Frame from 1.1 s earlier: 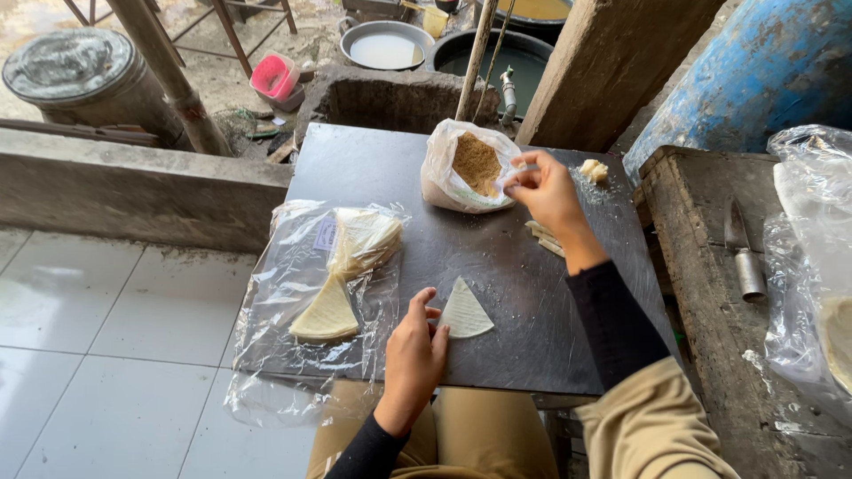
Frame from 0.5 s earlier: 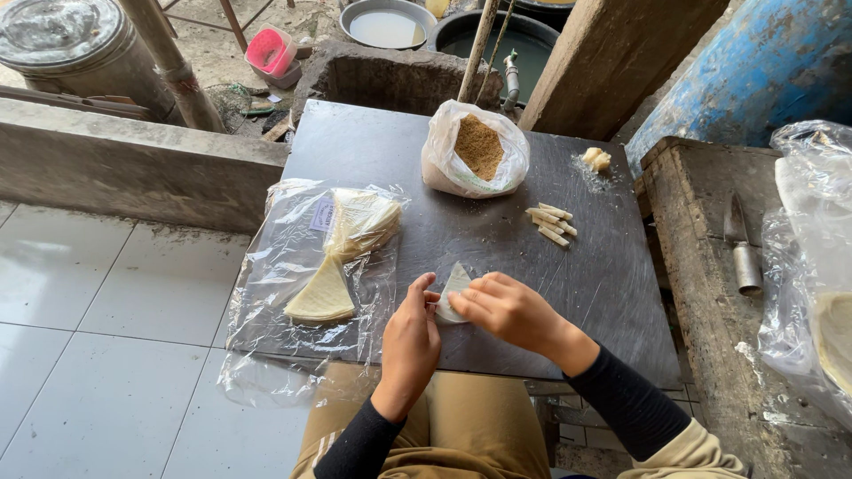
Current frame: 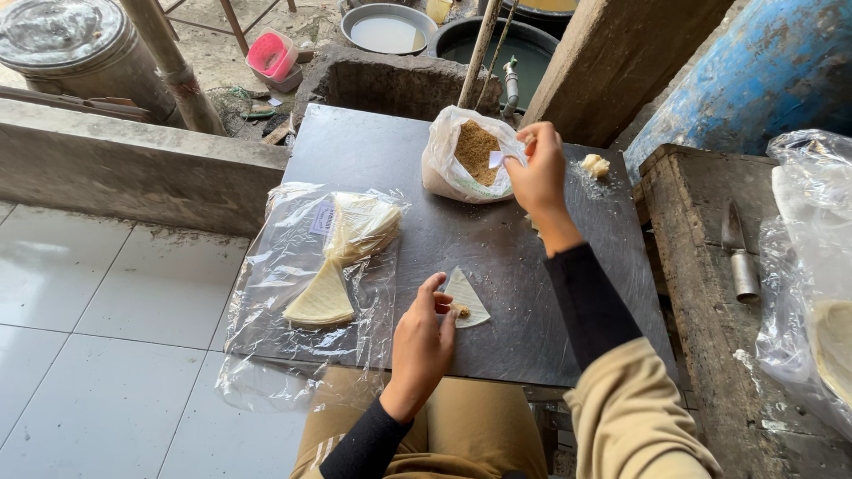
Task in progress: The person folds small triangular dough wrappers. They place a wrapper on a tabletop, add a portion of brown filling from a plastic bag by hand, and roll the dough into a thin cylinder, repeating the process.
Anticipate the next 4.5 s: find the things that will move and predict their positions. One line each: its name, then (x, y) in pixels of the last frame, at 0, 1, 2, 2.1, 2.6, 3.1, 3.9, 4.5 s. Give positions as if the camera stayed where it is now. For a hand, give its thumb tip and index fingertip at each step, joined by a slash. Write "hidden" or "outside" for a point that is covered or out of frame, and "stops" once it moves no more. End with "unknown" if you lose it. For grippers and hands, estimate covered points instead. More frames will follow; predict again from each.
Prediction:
left hand: (451, 312)/(440, 275) (458, 308)/(457, 287) (451, 310)/(452, 289) (459, 317)/(453, 291) (449, 304)/(445, 275) (458, 297)/(451, 276) (452, 297)/(453, 274) (455, 297)/(435, 262)
right hand: (510, 155)/(521, 137) (494, 315)/(494, 292) (465, 325)/(474, 271) (468, 315)/(475, 270) (462, 306)/(462, 258) (469, 298)/(478, 262) (463, 303)/(471, 267) (461, 291)/(490, 252)

